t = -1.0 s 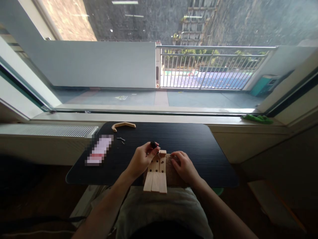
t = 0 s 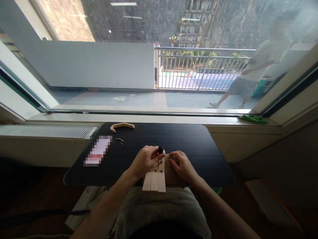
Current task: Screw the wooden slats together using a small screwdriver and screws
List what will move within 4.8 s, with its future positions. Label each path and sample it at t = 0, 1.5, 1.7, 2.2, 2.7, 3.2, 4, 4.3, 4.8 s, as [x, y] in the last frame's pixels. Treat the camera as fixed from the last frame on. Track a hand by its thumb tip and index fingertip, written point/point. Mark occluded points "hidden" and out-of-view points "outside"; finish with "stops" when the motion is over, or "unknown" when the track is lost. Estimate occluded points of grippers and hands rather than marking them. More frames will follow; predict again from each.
left hand: [165, 155]/[164, 154] [164, 155]/[167, 153] [165, 156]/[167, 152] [164, 156]/[166, 154] [166, 156]/[163, 158] [166, 156]/[163, 160] [160, 158]/[162, 151] [157, 158]/[155, 145] [160, 161]/[157, 152]
right hand: [172, 160]/[170, 156] [164, 158]/[162, 154] [163, 158]/[163, 154] [163, 159]/[165, 156] [169, 147]/[164, 141] [164, 151]/[161, 156] [163, 150]/[160, 152] [161, 153]/[157, 154] [154, 144]/[159, 156]

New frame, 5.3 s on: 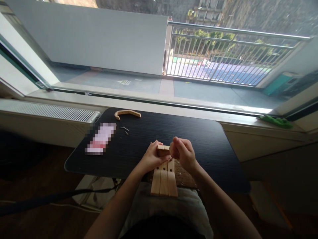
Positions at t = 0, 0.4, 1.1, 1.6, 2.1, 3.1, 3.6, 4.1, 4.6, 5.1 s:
left hand: [169, 158]/[164, 149] [169, 157]/[164, 151] [167, 157]/[164, 152] [167, 156]/[165, 151] [168, 157]/[164, 151] [160, 153]/[161, 148] stops
right hand: [175, 137]/[178, 154] [185, 137]/[185, 154] [172, 137]/[172, 151] [170, 149]/[169, 153] [170, 148]/[169, 152] [176, 158]/[173, 157] [177, 156]/[175, 155] [177, 156]/[175, 153] [174, 155]/[175, 151] [170, 154]/[176, 150]

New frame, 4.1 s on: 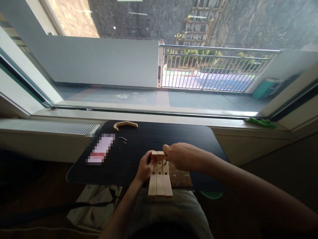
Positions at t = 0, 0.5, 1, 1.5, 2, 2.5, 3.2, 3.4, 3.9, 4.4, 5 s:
right hand: [169, 158]/[168, 156] [167, 158]/[168, 154] [163, 158]/[168, 153] [162, 156]/[168, 152] [173, 156]/[170, 158] [173, 158]/[168, 158] [165, 158]/[168, 155] [164, 158]/[168, 154] [161, 157]/[169, 154] [162, 154]/[164, 153] [170, 159]/[167, 159]

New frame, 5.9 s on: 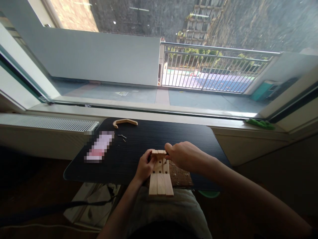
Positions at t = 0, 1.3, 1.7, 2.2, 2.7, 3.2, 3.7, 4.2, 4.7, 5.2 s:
left hand: [156, 156]/[157, 154] [156, 155]/[157, 154] [159, 156]/[158, 154] [164, 159]/[160, 155] [165, 160]/[160, 154] [164, 165]/[160, 148] [159, 161]/[158, 151] [160, 162]/[158, 151] [160, 162]/[159, 152] [162, 158]/[166, 153]
right hand: [168, 155]/[170, 154] [161, 156]/[173, 155] [158, 156]/[172, 156] [168, 152]/[170, 150] [175, 156]/[171, 156] [174, 158]/[170, 157] [175, 156]/[170, 156] [171, 156]/[167, 153] [170, 152]/[171, 151] [169, 154]/[169, 152]

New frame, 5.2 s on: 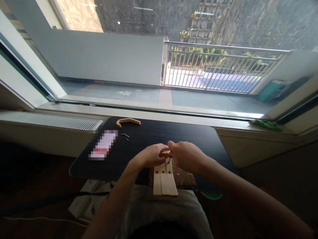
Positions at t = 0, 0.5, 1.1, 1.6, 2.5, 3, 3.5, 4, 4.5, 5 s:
small black-handled screwdriver: [170, 157] [169, 156] [170, 156] [170, 156] [170, 156] [171, 155] [170, 149] [171, 150] [172, 151] [171, 153]
left hand: [164, 158]/[168, 153] [166, 155]/[166, 158] [167, 155]/[167, 158] [165, 155]/[168, 157] [165, 157]/[166, 159] [165, 159]/[171, 150] [172, 161]/[171, 154] [173, 154]/[172, 153] [173, 156]/[171, 157] [172, 158]/[171, 158]
right hand: [171, 154]/[171, 152] [171, 153]/[171, 151] [171, 153]/[173, 152] [174, 156]/[170, 156] [170, 155]/[172, 152] [170, 154]/[172, 150] [171, 155]/[172, 150] [169, 151]/[173, 150] [173, 155]/[174, 152] [180, 152]/[175, 157]

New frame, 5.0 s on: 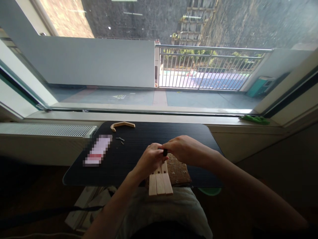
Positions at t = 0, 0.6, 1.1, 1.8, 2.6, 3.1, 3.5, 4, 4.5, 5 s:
left hand: [167, 157]/[166, 158] [168, 157]/[166, 144] [170, 157]/[167, 154] [170, 156]/[168, 157] [169, 155]/[164, 154] [171, 154]/[166, 157] stops
right hand: [173, 151]/[169, 156] [172, 152]/[170, 154] [172, 154]/[172, 157] [171, 152]/[172, 155] [165, 150]/[171, 153] [162, 151]/[174, 152] [168, 152]/[169, 150] [170, 151]/[168, 154] stops

